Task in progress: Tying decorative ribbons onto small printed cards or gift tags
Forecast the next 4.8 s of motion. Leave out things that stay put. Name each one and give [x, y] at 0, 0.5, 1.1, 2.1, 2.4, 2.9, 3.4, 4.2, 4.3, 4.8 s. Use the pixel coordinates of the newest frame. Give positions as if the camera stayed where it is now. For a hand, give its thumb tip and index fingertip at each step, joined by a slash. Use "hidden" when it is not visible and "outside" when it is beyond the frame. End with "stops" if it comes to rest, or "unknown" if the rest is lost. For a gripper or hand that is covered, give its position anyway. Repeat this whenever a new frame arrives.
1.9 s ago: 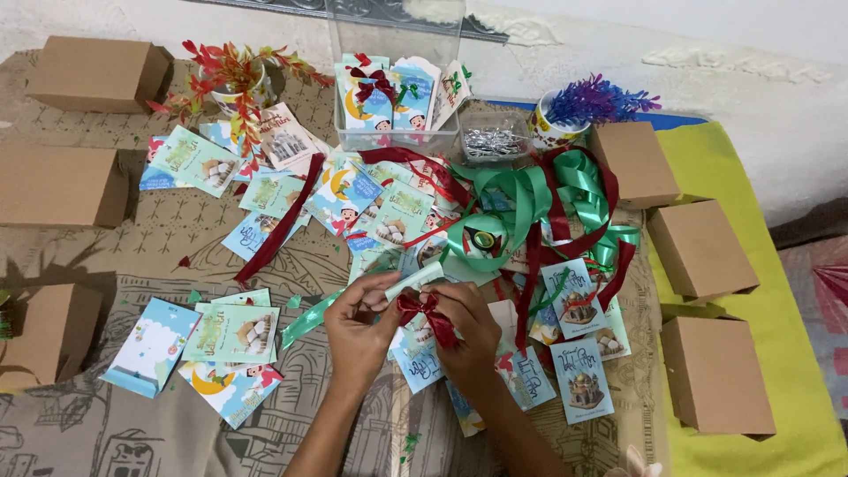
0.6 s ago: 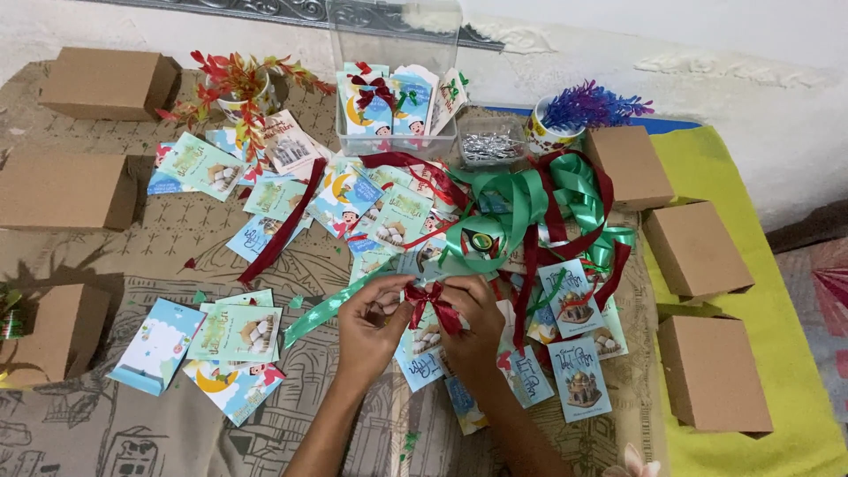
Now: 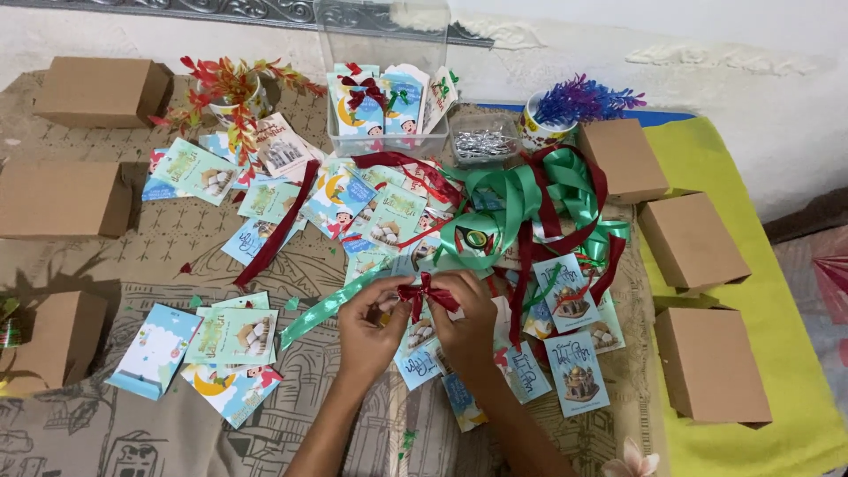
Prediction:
mint green card with dark red bow: [421, 286] [412, 281] [414, 287] [413, 281] [413, 281] [413, 281] [417, 288] [419, 313] stops
left hand: [410, 302]/[414, 271] [401, 297]/[407, 272] [406, 303]/[413, 278] [404, 303]/[409, 274] [399, 306]/[406, 282] [396, 303]/[405, 285] [395, 311]/[408, 286] [417, 299]/[407, 281] [410, 296]/[402, 280] [409, 294]/[401, 280]

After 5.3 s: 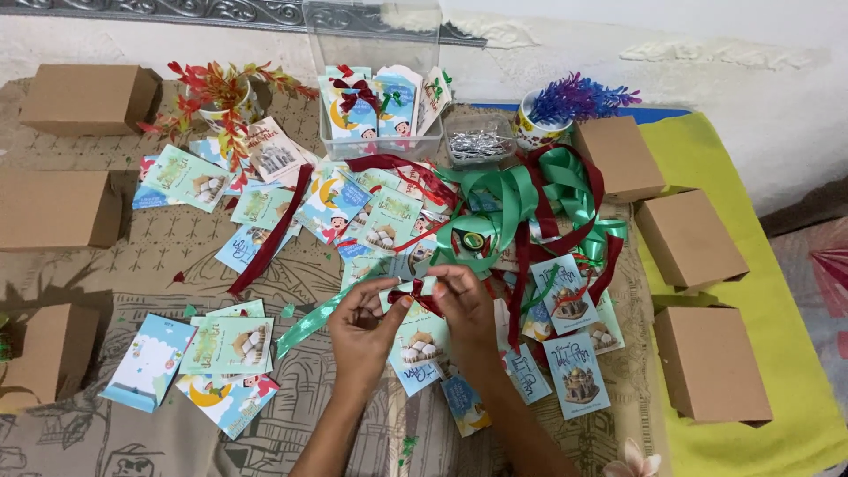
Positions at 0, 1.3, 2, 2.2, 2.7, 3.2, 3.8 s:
right hand: [435, 287]/[429, 274] [409, 304]/[405, 299] [403, 309]/[409, 291] [410, 306]/[413, 293] [420, 296]/[411, 299] [415, 300]/[411, 294] [418, 299]/[422, 294]

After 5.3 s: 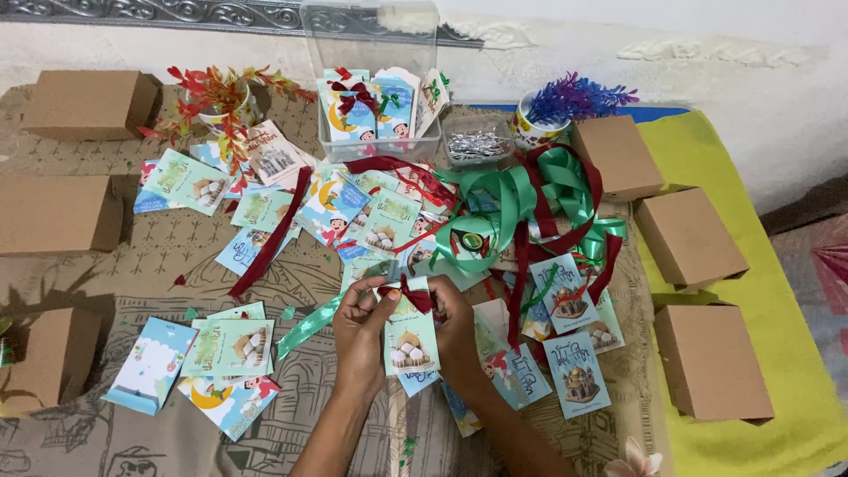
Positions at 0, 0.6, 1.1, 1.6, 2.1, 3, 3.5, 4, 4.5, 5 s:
right hand: [404, 306]/[407, 294] [408, 308]/[405, 293] [407, 309]/[406, 294] [410, 302]/[395, 289] [421, 290]/[412, 282] [417, 293]/[418, 281] [412, 296]/[414, 280] [416, 298]/[418, 285] [410, 297]/[411, 284] [416, 293]/[414, 283]

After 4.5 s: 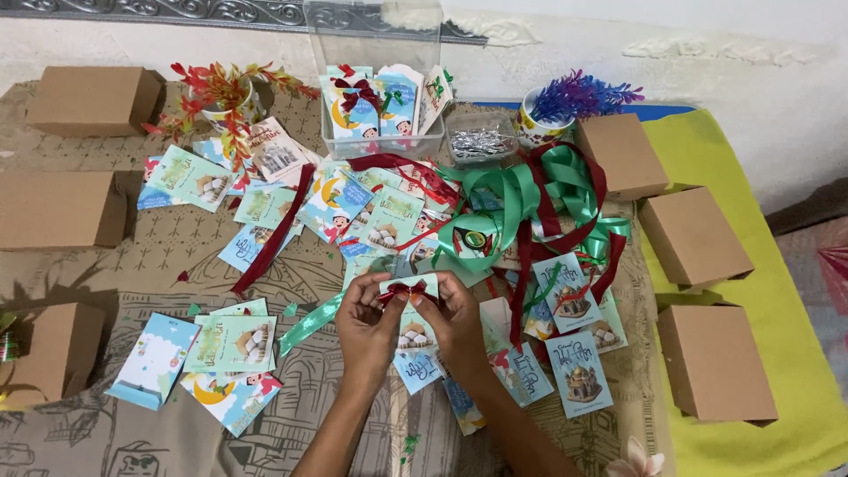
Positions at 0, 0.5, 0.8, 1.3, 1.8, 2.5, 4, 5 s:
mint green card with dark red bow: [412, 313] [415, 311] [405, 309] [399, 299] [416, 284] [400, 103] [395, 114] [395, 114]
mint green printed card: hidden hidden hidden hidden [449, 344] hidden [429, 298] [293, 272]
left hand: [404, 296]/[388, 277] [405, 296]/[385, 268] [396, 295]/[361, 260] [390, 289]/[358, 262] [408, 292]/[390, 272] [461, 364]/[467, 319] [422, 298]/[428, 299] [348, 294]/[351, 273]
right hand: [412, 294]/[413, 281] [418, 290]/[416, 281] [417, 291]/[420, 278] [412, 304]/[415, 314] [438, 283]/[434, 286] [430, 93]/[432, 112] [458, 269]/[455, 268] [470, 275]/[470, 256]

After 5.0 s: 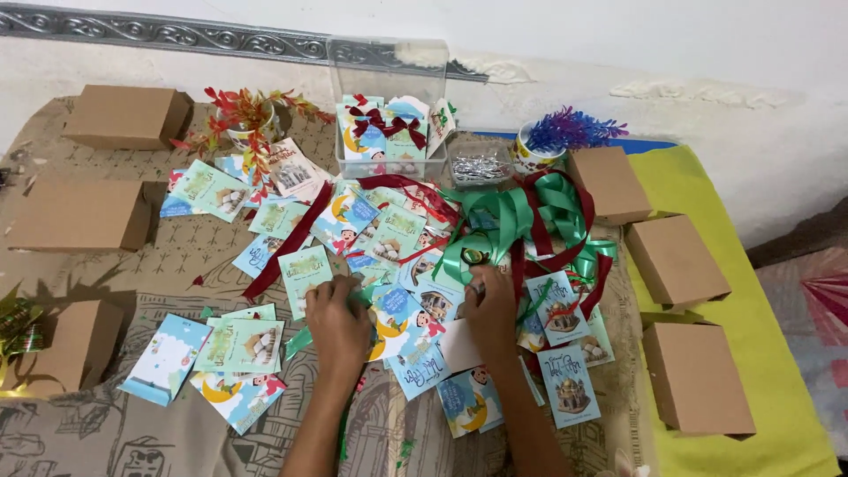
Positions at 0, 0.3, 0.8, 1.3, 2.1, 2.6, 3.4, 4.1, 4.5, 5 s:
short thin green ribbon: hidden hidden hidden hidden [424, 304] [430, 300] [417, 302] [403, 308] [416, 306] [417, 301]
left hand: [356, 303]/[359, 283] [372, 298]/[381, 291] [393, 302]/[407, 295] [407, 301]/[415, 287] [420, 302]/[414, 264] [415, 303]/[421, 315] [407, 305]/[408, 306] [380, 292]/[379, 294] [407, 303]/[406, 305] [414, 305]/[414, 302]
right hand: [471, 289]/[471, 271] [447, 290]/[440, 288] [451, 282]/[437, 272] [442, 289]/[435, 294] [443, 290]/[442, 286] [448, 293]/[444, 283] [446, 297]/[430, 301] [414, 312]/[417, 320] [424, 307]/[425, 308] [423, 302]/[423, 304]

